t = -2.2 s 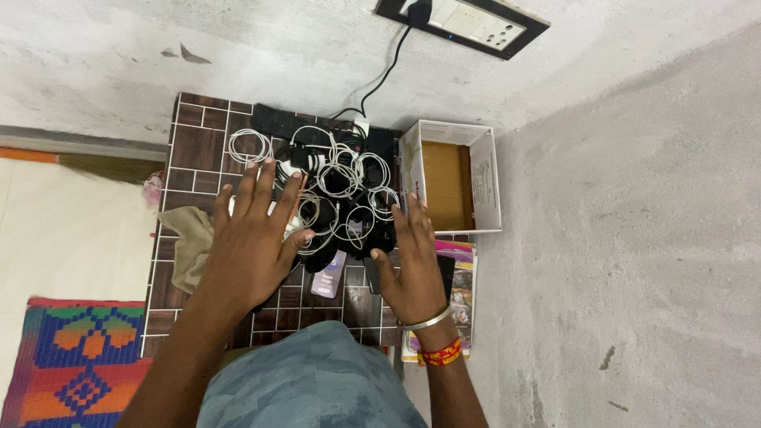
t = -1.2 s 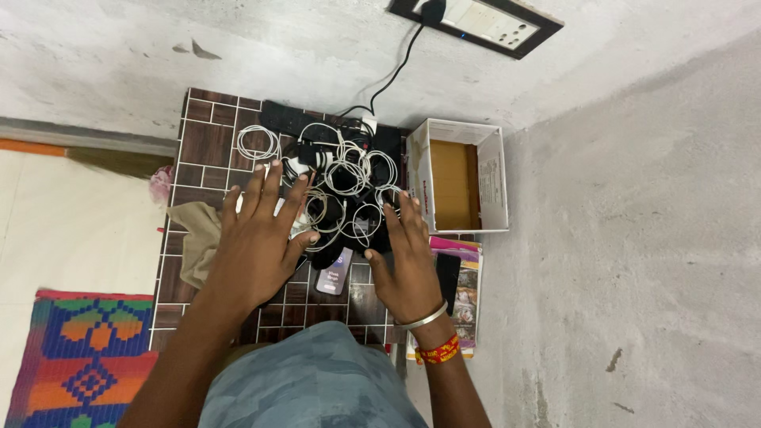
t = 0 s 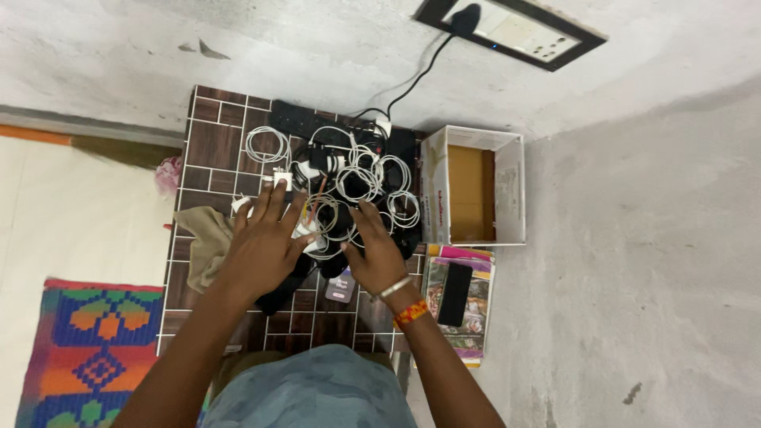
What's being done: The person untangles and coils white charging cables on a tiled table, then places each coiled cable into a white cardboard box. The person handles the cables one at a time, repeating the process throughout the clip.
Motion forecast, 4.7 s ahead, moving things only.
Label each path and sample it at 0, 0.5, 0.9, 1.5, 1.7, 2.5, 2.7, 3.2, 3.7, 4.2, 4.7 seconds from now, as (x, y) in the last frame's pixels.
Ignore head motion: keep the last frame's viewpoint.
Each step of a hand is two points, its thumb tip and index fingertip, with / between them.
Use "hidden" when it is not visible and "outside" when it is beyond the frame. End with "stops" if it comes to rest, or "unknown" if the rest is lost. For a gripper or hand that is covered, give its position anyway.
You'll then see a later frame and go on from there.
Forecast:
off-white coiled cable with yellow tape: (321, 214) (321, 214) (321, 214) (306, 221) (304, 221) (319, 226) (343, 225) (451, 210) (484, 187) (473, 178) (470, 174)
left hand: (312, 235)/(302, 191) (305, 239)/(300, 202) (303, 243)/(295, 208) (301, 253)/(289, 219) (300, 254)/(287, 222) (301, 235)/(292, 215) (320, 223)/(322, 212) (425, 222)/(420, 198) (473, 188)/(466, 172) (460, 188)/(463, 175) (458, 187)/(457, 160)
right hand: (346, 246)/(354, 208) (329, 230)/(338, 195) (330, 235)/(329, 215) (324, 228)/(322, 228) (322, 233)/(322, 229) (338, 235)/(341, 225) (364, 233)/(366, 220) (463, 223)/(469, 209) (478, 209)/(482, 204) (465, 197)/(470, 191) (454, 195)/(460, 188)

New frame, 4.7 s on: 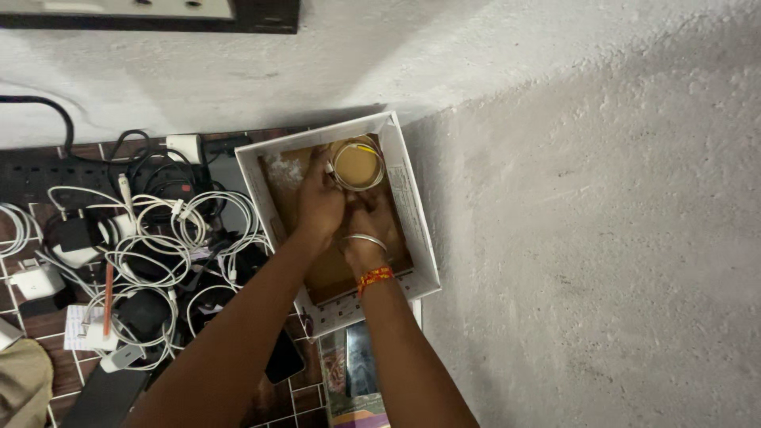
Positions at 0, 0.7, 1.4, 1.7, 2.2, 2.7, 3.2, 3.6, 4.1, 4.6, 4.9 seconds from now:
white coiled charging cable: (151, 259) (151, 259) (151, 259) (151, 259) (151, 259) (151, 259) (173, 248) (181, 265) (131, 327) (118, 423) outside
left hand: (342, 189)/(333, 145) (351, 196)/(342, 156) (328, 227)/(339, 186) (248, 315)/(253, 263) (81, 387)/(71, 339) (53, 375)/(42, 333) (74, 330)/(57, 286) (125, 304)/(101, 264) (108, 327)/(115, 277) (98, 399)/(122, 377) outside/(82, 412)
right hand: (348, 193)/(359, 178) (349, 198)/(357, 177) (346, 222)/(369, 197) (279, 289)/(303, 238) (163, 331)/(174, 290) (167, 323)/(181, 288) (185, 255)/(199, 218) (180, 273)/(193, 250) (135, 334)/(142, 298) outside/(113, 401) outside/(115, 417)

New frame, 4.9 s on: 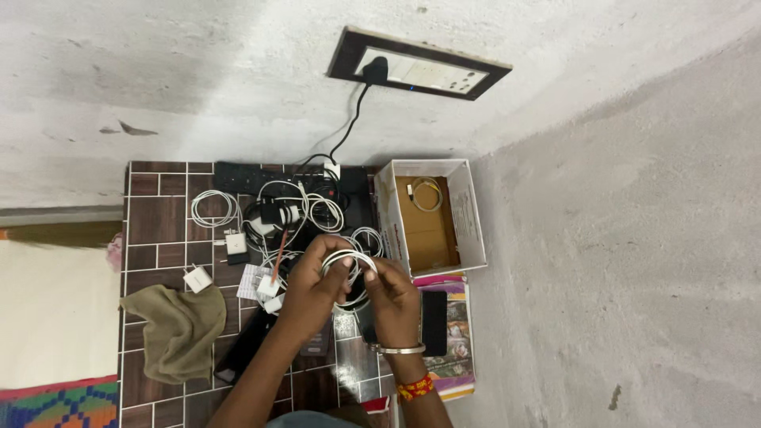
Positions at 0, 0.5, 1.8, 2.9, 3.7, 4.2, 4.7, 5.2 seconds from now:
white coiled charging cable: (350, 278) (330, 268) (337, 276) (377, 271) (384, 273) (355, 284) (347, 281) (345, 282)
left hand: (351, 259)/(353, 250) (313, 233)/(327, 221) (337, 247)/(345, 234) (349, 259)/(328, 258) (387, 277)/(366, 247) (346, 247)/(352, 269) (328, 240)/(340, 264) (333, 244)/(337, 247)
right hand: (367, 271)/(362, 259) (349, 293)/(345, 265) (364, 278)/(354, 270) (399, 267)/(401, 262) (398, 264)/(401, 260) (376, 281)/(371, 255) (379, 263)/(383, 257) (362, 280)/(357, 279)

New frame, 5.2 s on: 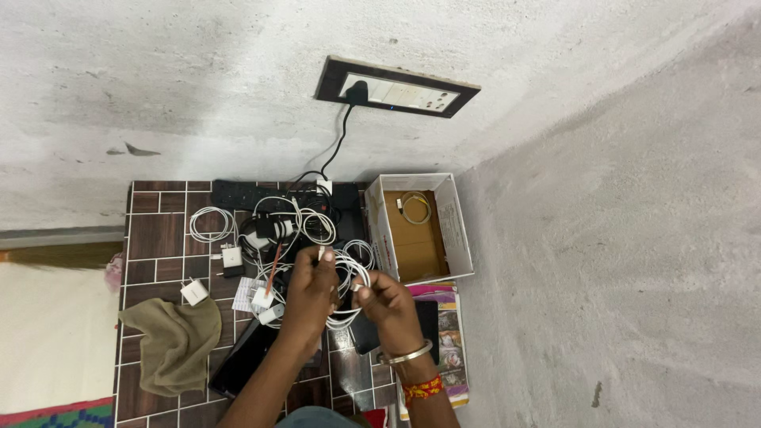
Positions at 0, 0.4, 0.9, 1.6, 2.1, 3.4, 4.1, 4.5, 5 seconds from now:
white coiled charging cable: (342, 290) (338, 290) (353, 290) (359, 293) (415, 257) (415, 212) stops
left hand: (330, 254)/(335, 257) (335, 260)/(330, 265) (331, 259)/(349, 277) (350, 263)/(351, 260) (396, 251)/(393, 241) (412, 227)/(409, 196) (334, 274)/(338, 249) (311, 319)/(308, 299) (304, 282)/(288, 275)
right hand: (359, 288)/(354, 287) (354, 290)/(351, 288) (377, 273)/(382, 255) (383, 276)/(390, 273) (431, 256)/(433, 255) (412, 242)/(416, 232) (373, 264)/(372, 250) (333, 297)/(341, 281) (340, 293)/(344, 284)

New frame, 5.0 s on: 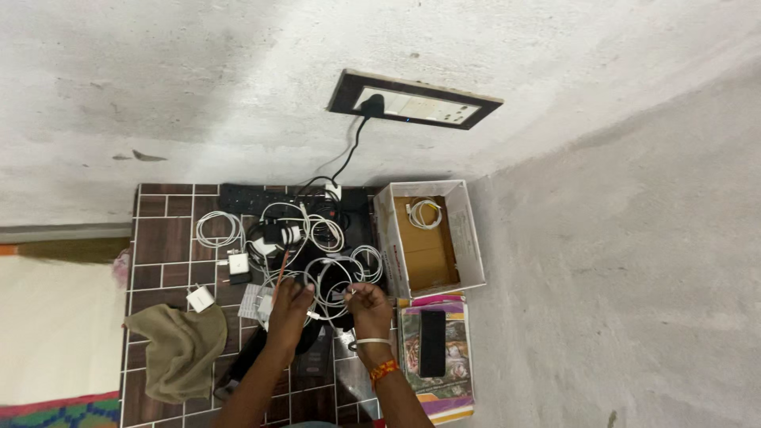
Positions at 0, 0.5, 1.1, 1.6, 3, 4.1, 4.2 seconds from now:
white coiled charging cable: (332, 287) (336, 280) (348, 307) (337, 313) (306, 307) (319, 286) (325, 288)
left hand: (311, 286)/(295, 277) (306, 266)/(323, 267) (326, 310)/(337, 306) (310, 277)/(314, 303) (281, 273)/(283, 303) (291, 258)/(308, 279) (301, 263)/(316, 279)
right hand: (347, 297)/(351, 288) (366, 289)/(366, 275) (376, 293)/(371, 285) (373, 291)/(367, 279) (450, 245)/(450, 240) (353, 264)/(341, 252) (366, 259)/(350, 253)

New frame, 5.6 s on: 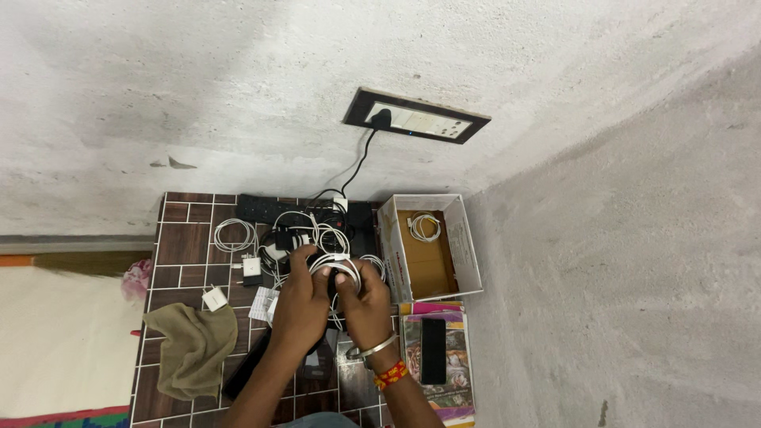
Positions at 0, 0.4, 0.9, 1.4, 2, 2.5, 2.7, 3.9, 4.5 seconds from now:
white coiled charging cable: (334, 279) (334, 288) (331, 303) (336, 297) (340, 300) (346, 293) stops
left hand: (324, 269)/(314, 253) (315, 279)/(319, 269) (319, 276)/(321, 294) (313, 272)/(321, 289) (341, 284)/(350, 292) (338, 288)/(342, 283) (329, 281)/(321, 280) (325, 278)/(329, 259) (325, 290)/(324, 280)
right hand: (338, 274)/(337, 269) (334, 273)/(341, 254) (344, 277)/(335, 284) (345, 283)/(341, 264) (362, 288)/(347, 265) (366, 273)/(362, 271) (368, 279)/(361, 283) (371, 273)/(360, 275) (374, 277)/(366, 282)

